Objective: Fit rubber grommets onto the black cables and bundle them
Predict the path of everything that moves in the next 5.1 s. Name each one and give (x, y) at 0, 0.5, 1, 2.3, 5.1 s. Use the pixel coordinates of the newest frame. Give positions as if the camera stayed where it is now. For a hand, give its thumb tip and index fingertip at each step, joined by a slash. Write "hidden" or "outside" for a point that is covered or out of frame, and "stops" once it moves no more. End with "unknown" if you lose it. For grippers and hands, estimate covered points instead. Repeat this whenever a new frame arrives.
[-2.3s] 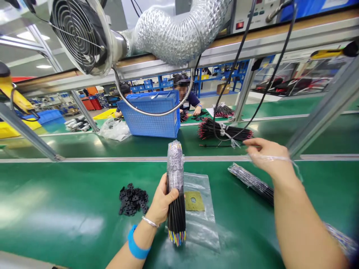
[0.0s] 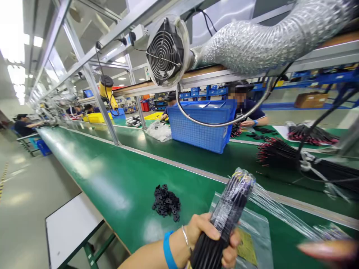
black cable bundle with coloured wire ends: (224, 220) (219, 221) (214, 221) (233, 231) outside

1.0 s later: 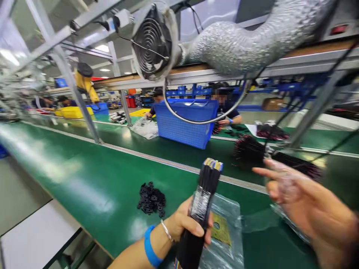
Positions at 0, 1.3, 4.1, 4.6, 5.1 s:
black cable bundle with coloured wire ends: (199, 213) (216, 220) (257, 249) (232, 242) outside
clear plastic wrap film: hidden (253, 236) hidden hidden (276, 218)
left hand: (205, 241)/(211, 222) (225, 261)/(232, 247) (212, 263)/(248, 244) (217, 237)/(238, 246) outside

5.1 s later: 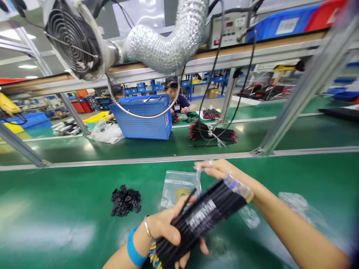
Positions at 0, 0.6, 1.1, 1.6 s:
black cable bundle with coloured wire ends: (201, 218) (182, 206) (169, 195) (175, 194)
clear plastic wrap film: (205, 173) (240, 152) (279, 142) (304, 133)
left hand: (178, 238)/(202, 214) (172, 217)/(186, 219) (159, 200)/(170, 212) (175, 196)/(184, 205)
right hand: (203, 167)/(206, 170) (231, 149)/(231, 152) (286, 124)/(285, 131) (307, 105)/(309, 102)

